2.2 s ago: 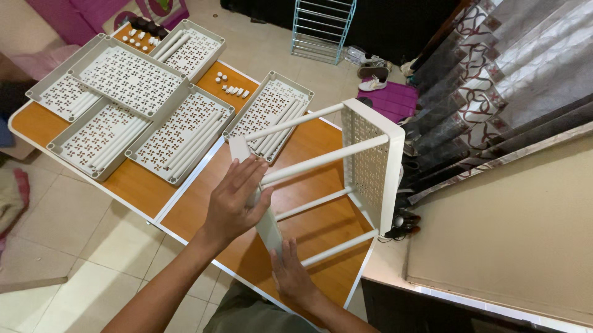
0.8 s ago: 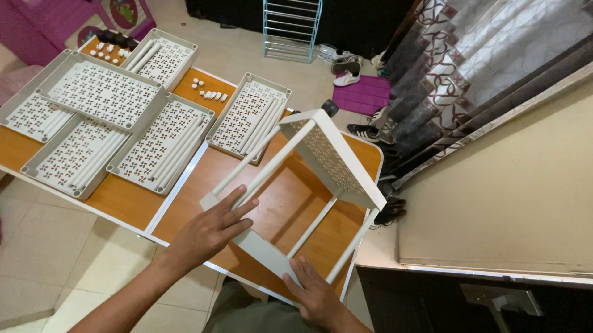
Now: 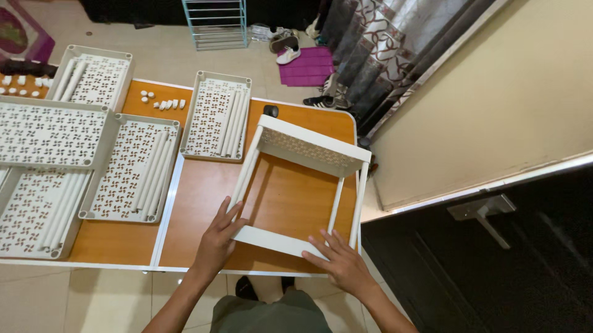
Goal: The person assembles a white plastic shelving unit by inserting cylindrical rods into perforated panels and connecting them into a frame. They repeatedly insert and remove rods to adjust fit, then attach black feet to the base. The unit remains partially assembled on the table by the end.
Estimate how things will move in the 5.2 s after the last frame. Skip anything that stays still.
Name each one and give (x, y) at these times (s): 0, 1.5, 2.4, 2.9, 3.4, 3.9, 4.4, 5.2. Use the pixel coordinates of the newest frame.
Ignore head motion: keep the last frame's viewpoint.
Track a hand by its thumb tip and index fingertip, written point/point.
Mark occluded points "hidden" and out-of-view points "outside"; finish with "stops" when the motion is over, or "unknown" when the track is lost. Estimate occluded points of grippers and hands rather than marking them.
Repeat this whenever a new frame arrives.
white perforated tray: (278, 244) (287, 237) (281, 241) (282, 245) (270, 234) (244, 215) (256, 215) (262, 208)
white shelf base with black wheels: (312, 150) (325, 144) (303, 130) (309, 137) (301, 127) (300, 126) (313, 129) (329, 123)
white plastic rod: (335, 205) hidden (359, 194) (354, 192) (337, 181) (324, 172) (331, 180) (342, 169)
white plastic rod: (359, 203) (366, 193) (315, 161) (288, 157) (269, 146) (257, 132) (263, 131) (271, 124)
left hand: (229, 234)/(245, 221) (343, 256)/(370, 241) (285, 237)/(307, 222) (260, 225)/(267, 207) (244, 214)/(252, 198) (218, 194)/(234, 179) (245, 228)/(248, 193) (311, 238)/(282, 208)
right hand: (331, 261)/(304, 252) (353, 259)/(363, 240) (322, 255)/(311, 219) (284, 249)/(263, 215) (275, 247)/(250, 215) (278, 253)/(257, 221) (304, 245)/(278, 224) (310, 224)/(292, 214)

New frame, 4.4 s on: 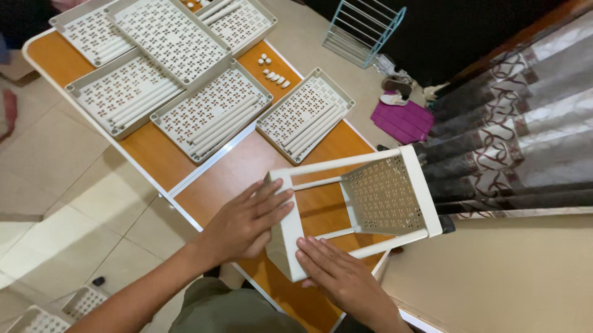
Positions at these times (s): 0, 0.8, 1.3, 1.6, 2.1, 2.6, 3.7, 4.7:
white perforated tray: (284, 225) (293, 223) (293, 221) (293, 220) (292, 220) (295, 220) (285, 219) (291, 217)
white shelf base with black wheels: (389, 194) (406, 199) (405, 198) (403, 197) (403, 200) (405, 196) (390, 178) (394, 169)
white plastic rod: (371, 250) (385, 247) (384, 245) (383, 245) (383, 247) (385, 246) (376, 237) (367, 241)
white plastic rod: (345, 162) (356, 161) (356, 160) (355, 160) (355, 161) (357, 159) (338, 156) (351, 160)
left hand: (266, 227)/(292, 202) (312, 281)/(310, 239) (310, 277)/(313, 243) (309, 277)/(313, 244) (306, 277)/(311, 243) (311, 277)/(314, 244) (286, 253)/(296, 233) (277, 206)/(295, 201)
right hand: (302, 283)/(296, 250) (321, 269)/(314, 250) (326, 267)/(315, 251) (326, 268)/(312, 253) (323, 268)/(308, 254) (319, 276)/(313, 253) (314, 270)/(315, 246) (305, 187)/(293, 172)

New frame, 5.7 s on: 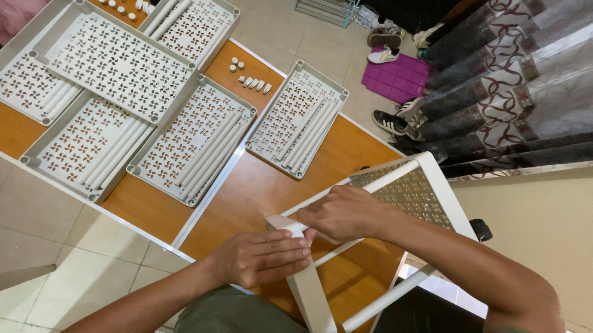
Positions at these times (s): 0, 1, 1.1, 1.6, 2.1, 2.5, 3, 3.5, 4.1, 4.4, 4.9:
white perforated tray: (302, 277) (298, 282) (298, 282) (294, 286) (288, 287) (276, 288) (253, 286) (257, 288) (238, 303) (212, 327) outside
white shelf base with black wheels: (414, 199) (415, 201) (415, 201) (415, 201) (412, 203) (412, 206) (410, 202) (413, 211) (402, 207) stops
white plastic rod: (397, 291) (398, 294) (398, 295) (396, 296) (391, 297) (384, 300) (386, 288) (382, 295) (384, 280) stops
left hand: (291, 262)/(307, 259) (290, 263)/(304, 262) (290, 264)/(304, 262) (288, 262)/(301, 260) (283, 258)/(298, 259) (272, 257)/(288, 256) (260, 255)/(270, 255) (253, 255)/(267, 254) (221, 262)/(235, 259) (193, 276)/(212, 282) (152, 325)/(178, 331)
right hand: (307, 236)/(317, 222) (309, 233)/(316, 221) (309, 231)/(317, 221) (306, 232)/(314, 220) (303, 230)/(314, 219) (299, 228)/(311, 217) (287, 236)/(309, 217) (288, 242)/(300, 214) outside/(260, 307) outside outside

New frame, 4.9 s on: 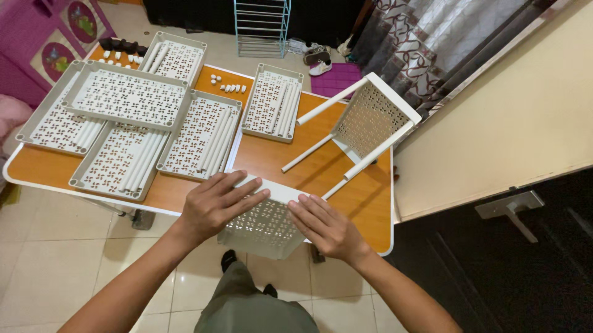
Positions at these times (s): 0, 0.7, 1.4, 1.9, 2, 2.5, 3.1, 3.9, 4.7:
white perforated tray: (263, 220) (246, 205) (257, 197) (260, 192) (260, 192) (256, 186) (251, 178) stops
white plastic rod: (379, 150) (379, 150) (379, 150) (379, 150) (379, 150) (379, 150) (379, 150) (379, 150) (358, 162)
white plastic rod: (333, 101) (333, 101) (333, 101) (333, 101) (333, 101) (333, 101) (333, 101) (333, 101) (322, 109)
left hand: (246, 200)/(266, 188) (229, 181)/(249, 173) (245, 161)/(260, 158) (248, 155)/(258, 155) (248, 154)/(257, 154) (244, 147)/(258, 146) (255, 162)/(272, 145) (328, 158)/(339, 139) (394, 148)/(399, 123)
right hand: (303, 223)/(293, 210) (282, 193)/(272, 178) (288, 167)/(277, 154) (287, 161)/(276, 148) (288, 161)/(276, 148) (290, 167)/(279, 151) (284, 177)/(278, 153) (380, 153)/(385, 129) (400, 140)/(413, 115)

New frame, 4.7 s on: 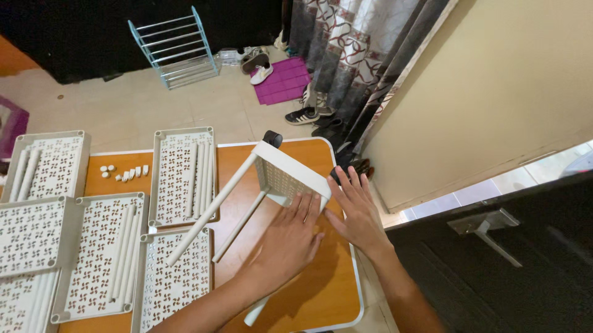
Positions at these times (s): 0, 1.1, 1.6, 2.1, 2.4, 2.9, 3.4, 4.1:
white shelf base with black wheels: (289, 178) (290, 181) (291, 183) (289, 193) stops
white plastic rod: (276, 273) (298, 266) (292, 276) (277, 297) outside outside outside outside
white plastic rod: (212, 210) (213, 229) (214, 226) (212, 231) stops
left hand: (318, 234)/(314, 197) (314, 205)/(320, 217) (302, 214)/(312, 230) (270, 303)/(292, 301) outside outside outside outside
right hand: (327, 210)/(330, 178) (327, 209)/(324, 179) (322, 211)/(324, 179) (292, 295)/(281, 270) outside outside outside outside

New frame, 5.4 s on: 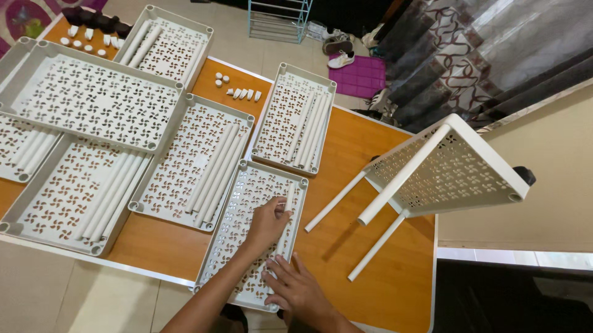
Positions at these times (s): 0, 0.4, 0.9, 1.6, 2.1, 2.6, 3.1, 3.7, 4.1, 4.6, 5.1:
white shelf base with black wheels: (445, 171) (445, 171) (445, 171) (445, 161) (448, 161) (456, 156) (465, 154) (465, 149) (468, 145) (473, 147) (475, 152)
white plastic rod: (405, 173) (405, 173) (405, 173) (399, 150) (390, 161) (394, 168) (385, 171) (404, 170) (398, 177) (400, 195) (415, 219)
left hand: (290, 211)/(287, 200) (291, 215)/(288, 203) (297, 198)/(296, 189) (385, 177)/(388, 139) (381, 164)/(408, 134) (391, 180)/(413, 134) (405, 144)/(406, 160) (401, 146)/(403, 156) (408, 149)/(406, 172) (397, 163)/(407, 181) (407, 227)/(407, 218)
right hand: (268, 302)/(265, 275) (266, 298)/(269, 270) (308, 269)/(310, 250) (423, 176)/(432, 149) (423, 158)/(437, 125) (445, 159)/(444, 123) (450, 158)/(445, 125) (448, 158)/(444, 128) (447, 158)/(447, 126) (448, 158)/(449, 130) (442, 188)/(436, 162)

